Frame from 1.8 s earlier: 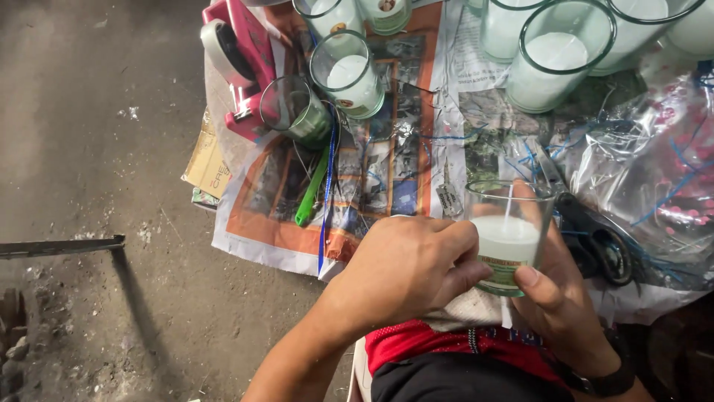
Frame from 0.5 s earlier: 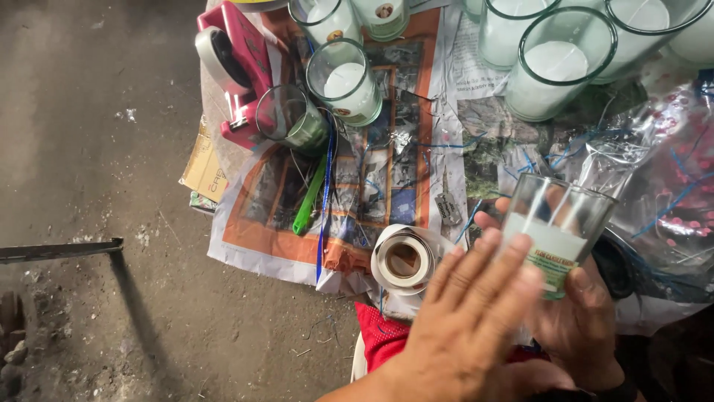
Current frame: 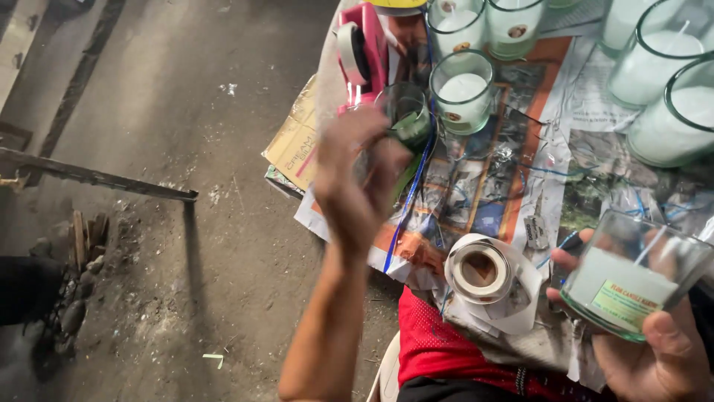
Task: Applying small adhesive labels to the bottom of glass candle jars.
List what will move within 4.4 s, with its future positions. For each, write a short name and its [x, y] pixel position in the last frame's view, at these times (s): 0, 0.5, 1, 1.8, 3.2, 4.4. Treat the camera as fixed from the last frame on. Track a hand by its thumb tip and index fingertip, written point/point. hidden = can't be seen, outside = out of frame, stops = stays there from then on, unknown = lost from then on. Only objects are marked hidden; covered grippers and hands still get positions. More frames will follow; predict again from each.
glass candle jar with green label: [630, 277] [616, 282] [608, 274] [602, 283] [608, 298] [582, 290]
left hand: [406, 153]/[387, 127] [347, 90]/[349, 105] [354, 123]/[359, 130] [611, 301]/[604, 307] [639, 307]/[633, 296] [620, 300]/[589, 219]
right hand: [655, 319]/[642, 234] [632, 327]/[630, 251] [628, 318]/[621, 243] [652, 301]/[600, 247] [659, 300]/[600, 244] [622, 313]/[589, 247]

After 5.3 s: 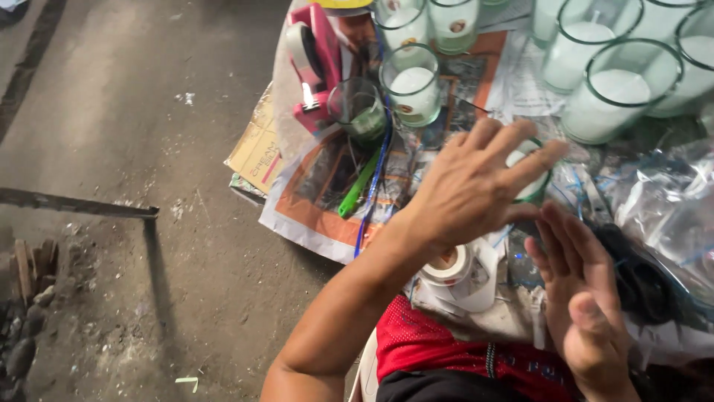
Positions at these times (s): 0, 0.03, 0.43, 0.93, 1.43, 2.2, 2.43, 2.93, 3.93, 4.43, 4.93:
glass candle jar with green label: [524, 173] [524, 172] [516, 169] [516, 169] [516, 169] [516, 169] [516, 169] [516, 169] [530, 158] [569, 154] [560, 157]
white roll of stickers: [448, 268] [448, 268] [448, 268] [436, 252] [440, 240] [450, 239] [440, 235] [464, 245] [477, 254] stops
small round brown sticker: hidden hidden hidden hidden hidden hidden hidden [492, 288] [478, 187] [548, 163] [559, 163]
left hand: [546, 215]/[564, 142] [549, 218]/[564, 141] [437, 236]/[431, 223] [429, 278]/[439, 263] [449, 267]/[436, 260] [390, 242]/[400, 247] [388, 255]/[409, 234] [471, 271]/[475, 224] [462, 194]/[461, 193] [534, 167]/[530, 170] [550, 166]/[544, 168]
right hand: [580, 297]/[569, 219] [582, 298]/[570, 220] [552, 281]/[534, 242] [468, 297]/[461, 263] [477, 285]/[471, 277] [454, 271]/[462, 257] [447, 268]/[454, 240] [506, 288]/[501, 304] [516, 195]/[543, 118] [607, 141]/[573, 103] [593, 145]/[567, 102]

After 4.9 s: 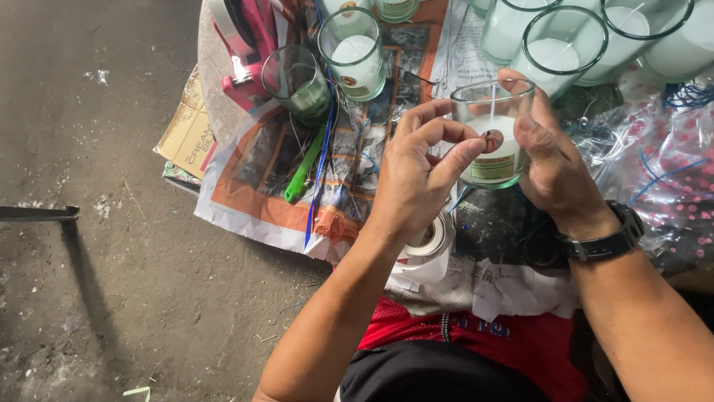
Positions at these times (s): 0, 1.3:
left hand: [482, 144]/[478, 147] [505, 176]/[486, 79]
right hand: [521, 122]/[497, 77] [479, 177]/[506, 78]

